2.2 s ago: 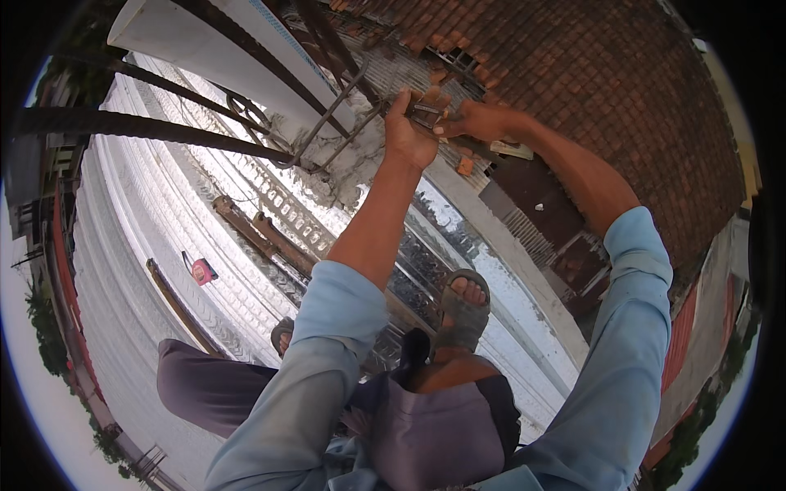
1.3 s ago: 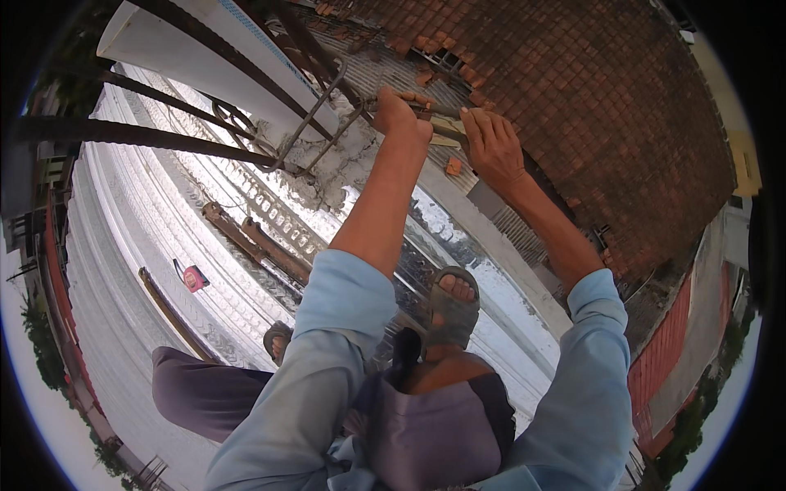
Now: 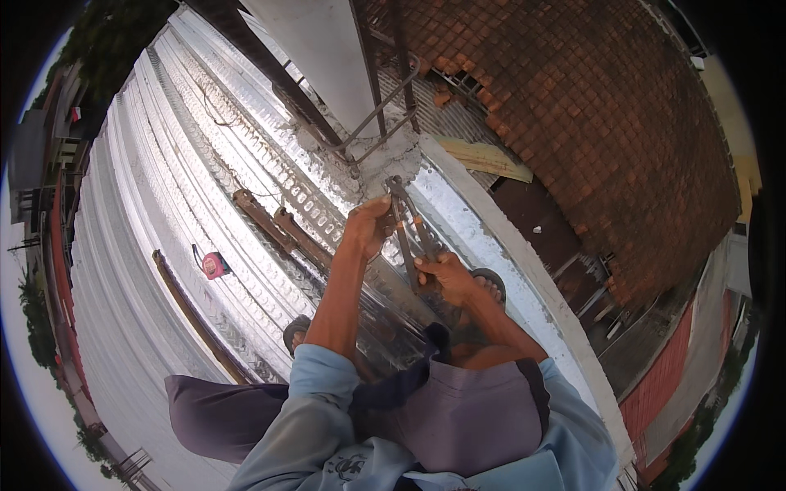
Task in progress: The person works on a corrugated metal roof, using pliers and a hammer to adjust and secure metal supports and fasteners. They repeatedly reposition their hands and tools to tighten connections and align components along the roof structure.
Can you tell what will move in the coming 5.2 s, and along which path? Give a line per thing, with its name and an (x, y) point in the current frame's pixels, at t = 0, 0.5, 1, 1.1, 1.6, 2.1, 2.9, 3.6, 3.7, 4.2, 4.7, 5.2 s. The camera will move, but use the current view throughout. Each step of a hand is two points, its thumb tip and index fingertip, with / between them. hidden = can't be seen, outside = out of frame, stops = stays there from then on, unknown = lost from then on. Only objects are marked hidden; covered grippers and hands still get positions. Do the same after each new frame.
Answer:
long-handled steel pincer pliers: (411, 231) (384, 276) (414, 284) stops
short thin tie wire: hidden (308, 206) (398, 204) (403, 205) (423, 154) (411, 137) (387, 147) (385, 151) (387, 150) (387, 152) (386, 153) (386, 146)
left hand: (388, 197)/(395, 198) (318, 198)/(322, 198) (385, 183)/(387, 183) (388, 178)/(393, 178) (391, 167)/(387, 158) (386, 159)/(368, 134) (373, 155)/(377, 152) (386, 165)/(389, 164) (386, 165)/(392, 165) (392, 130)/(399, 127) (382, 176)/(385, 176) (395, 136)/(401, 138)
right hand: (418, 260)/(417, 267) (403, 294)/(413, 281) (408, 221)/(405, 219) (409, 211)/(400, 210) (454, 162)/(454, 162) (435, 128)/(437, 124) (396, 136)/(393, 140) (383, 134)/(380, 136) (388, 140)/(383, 143) (397, 144)/(386, 142) (388, 136)/(383, 138) (391, 139)/(383, 142)

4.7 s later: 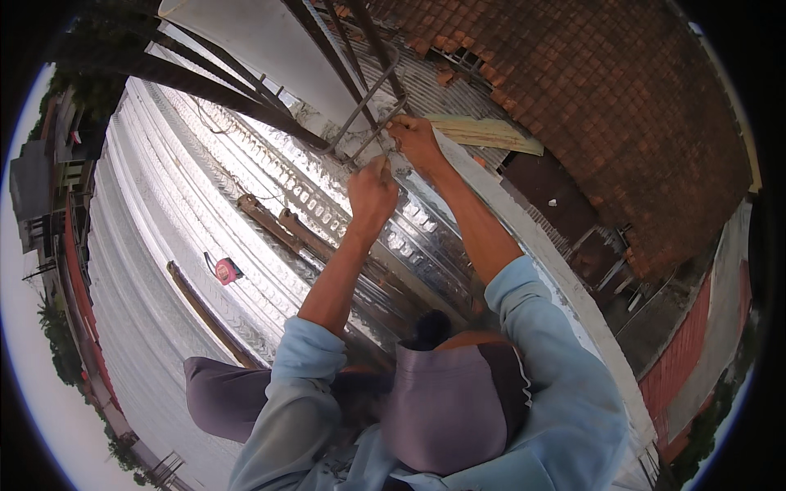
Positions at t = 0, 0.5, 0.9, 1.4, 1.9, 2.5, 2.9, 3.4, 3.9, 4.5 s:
short thin tie wire: (386, 145) (385, 138) (384, 132) (382, 125) (378, 130) (379, 132) (375, 137) (383, 135) (384, 137) (382, 131)
left hand: (383, 169)/(386, 169) (391, 128)/(398, 129) (388, 131)/(389, 125) (375, 130)/(382, 102) (367, 130)/(360, 127) (362, 134)/(363, 138) (365, 141)/(372, 141) (376, 128)/(373, 120) stops
right hand: (387, 127)/(382, 129) (389, 131)/(381, 134) (385, 130)/(386, 137) (383, 129)/(383, 136) (379, 130)/(377, 133) (381, 137)/(384, 126) (375, 142)/(381, 130) (390, 140)/(380, 140) (389, 155)/(389, 147) (386, 144)/(391, 137)

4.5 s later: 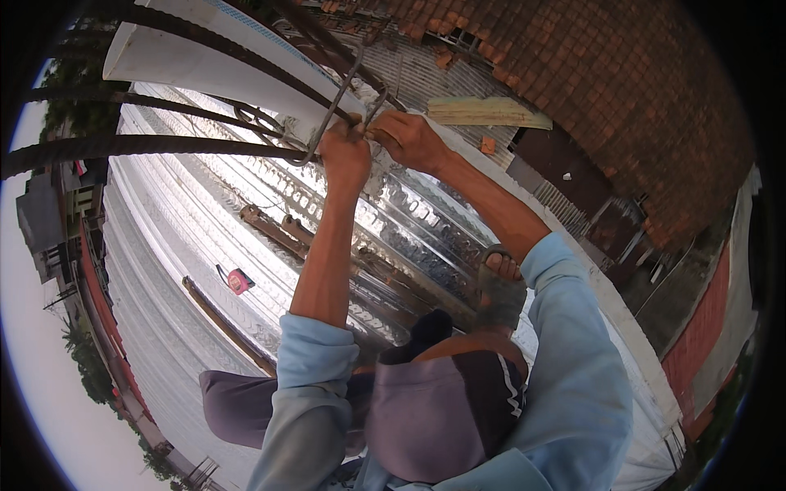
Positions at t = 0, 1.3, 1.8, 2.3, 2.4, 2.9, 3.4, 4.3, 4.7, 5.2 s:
long-handled steel pincer pliers: (398, 276) (391, 283) (393, 271) (426, 215) (426, 197) (425, 145) (418, 144) (395, 193) (375, 191) (401, 192)
left hand: (356, 126)/(357, 118) (357, 131)/(356, 115) (350, 148)/(357, 112) (349, 150)/(355, 112) (350, 149)/(356, 112) (352, 151)/(356, 112) (354, 153)/(356, 112) (356, 155)/(349, 114) (364, 171)/(357, 161) (400, 152)/(404, 153)
right hand: (370, 142)/(374, 134) (387, 280)/(383, 264) (381, 268)/(382, 265) (414, 208)/(422, 214) (416, 185)/(420, 195) (438, 153)/(421, 117) (430, 155)/(408, 121) (382, 186)/(397, 193) (363, 197)/(366, 198) (407, 205)/(419, 169)

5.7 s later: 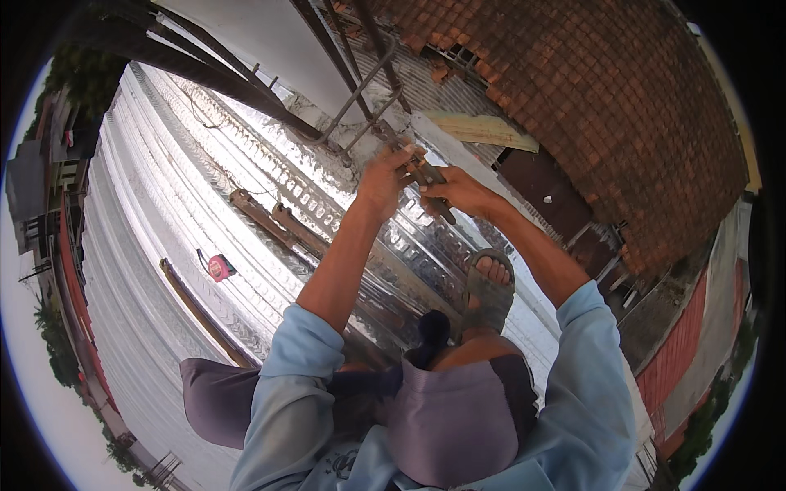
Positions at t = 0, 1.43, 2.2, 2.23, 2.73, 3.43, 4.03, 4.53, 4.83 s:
long-handled steel pincer pliers: (415, 168) (422, 173) (418, 177) (420, 177) (414, 180) (383, 262) (414, 249) (405, 239) (119, 433)
short thin tie wire: hidden hidden hidden hidden hidden hidden (261, 185) (158, 236) (98, 445)
left hand: (409, 144)/(412, 144) (413, 142)/(409, 145) (420, 148)/(423, 164) (420, 146)/(423, 164) (410, 140)/(414, 160) (215, 232)/(217, 230) (270, 190)/(274, 180) (161, 253)/(161, 240) (96, 443)/(96, 431)
right hand: (421, 191)/(421, 193) (422, 200)/(436, 179) (424, 216)/(429, 206) (422, 215)/(425, 210) (418, 214)/(419, 205) (396, 287)/(400, 280) (428, 274)/(434, 258) (446, 298)/(453, 258) outside

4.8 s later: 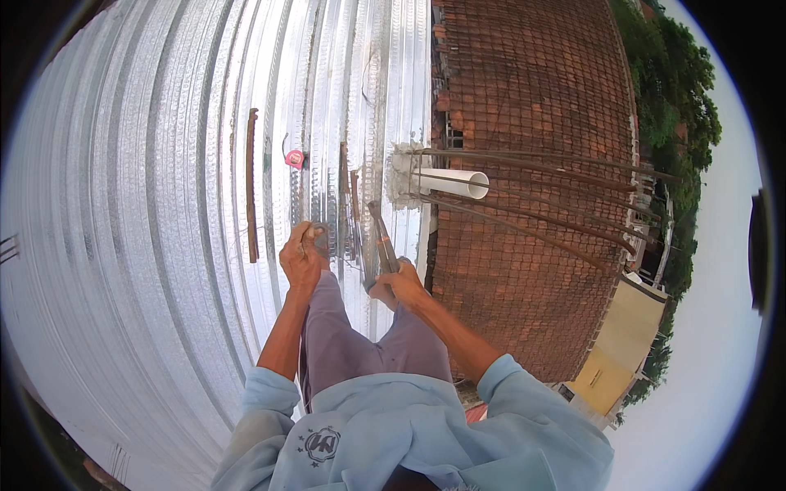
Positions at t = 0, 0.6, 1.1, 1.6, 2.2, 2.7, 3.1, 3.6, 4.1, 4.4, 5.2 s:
long-handled steel pincer pliers: (384, 243) (321, 193) (400, 77) outside (554, 13) (652, 171) (638, 189) (632, 186) (625, 183) (634, 176) (634, 183)
short thin tie wire: (322, 233) (260, 238) (318, 122) outside outside outside outside outside outside outside (534, 39)
left hand: (309, 230)/(311, 223) (223, 212)/(228, 201) (250, 82)/(279, 91) outside outside unknown
right hand: (379, 277)/(381, 273) (288, 258)/(299, 251) (336, 139)/(359, 135) outside (525, 19)/(529, 28) (636, 169)/(657, 191) (633, 175)/(645, 203) (618, 176)/(635, 196) (619, 178)/(631, 196) (620, 174)/(634, 188) (612, 165)/(626, 188)

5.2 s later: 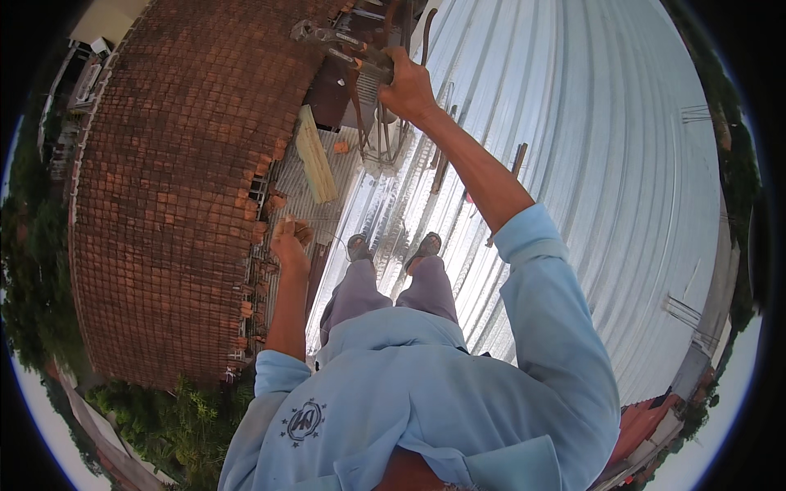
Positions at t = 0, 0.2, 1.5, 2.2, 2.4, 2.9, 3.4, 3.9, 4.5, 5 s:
long-handled steel pincer pliers: (352, 53) (383, 66) (415, 196) stops
short thin tie wire: (329, 236) (345, 227) (390, 196) (411, 169) (409, 168) (411, 143) (405, 143) (395, 146) stops
left hand: (287, 217)/(297, 220) (306, 212)/(315, 215) (389, 179)/(389, 184) (408, 166)/(410, 167) (403, 162)/(405, 163) (398, 160)/(389, 152) (399, 162)/(391, 154) (394, 151)/(389, 148) (397, 156)/(399, 157) (406, 150)/(408, 152)
right hand: (378, 78)/(387, 53) (399, 88)/(410, 62) (421, 212)/(423, 206) (414, 174)/(412, 173) (412, 170)/(409, 169) (419, 146)/(415, 145) (414, 146)/(411, 145) (400, 146)/(399, 145) stops

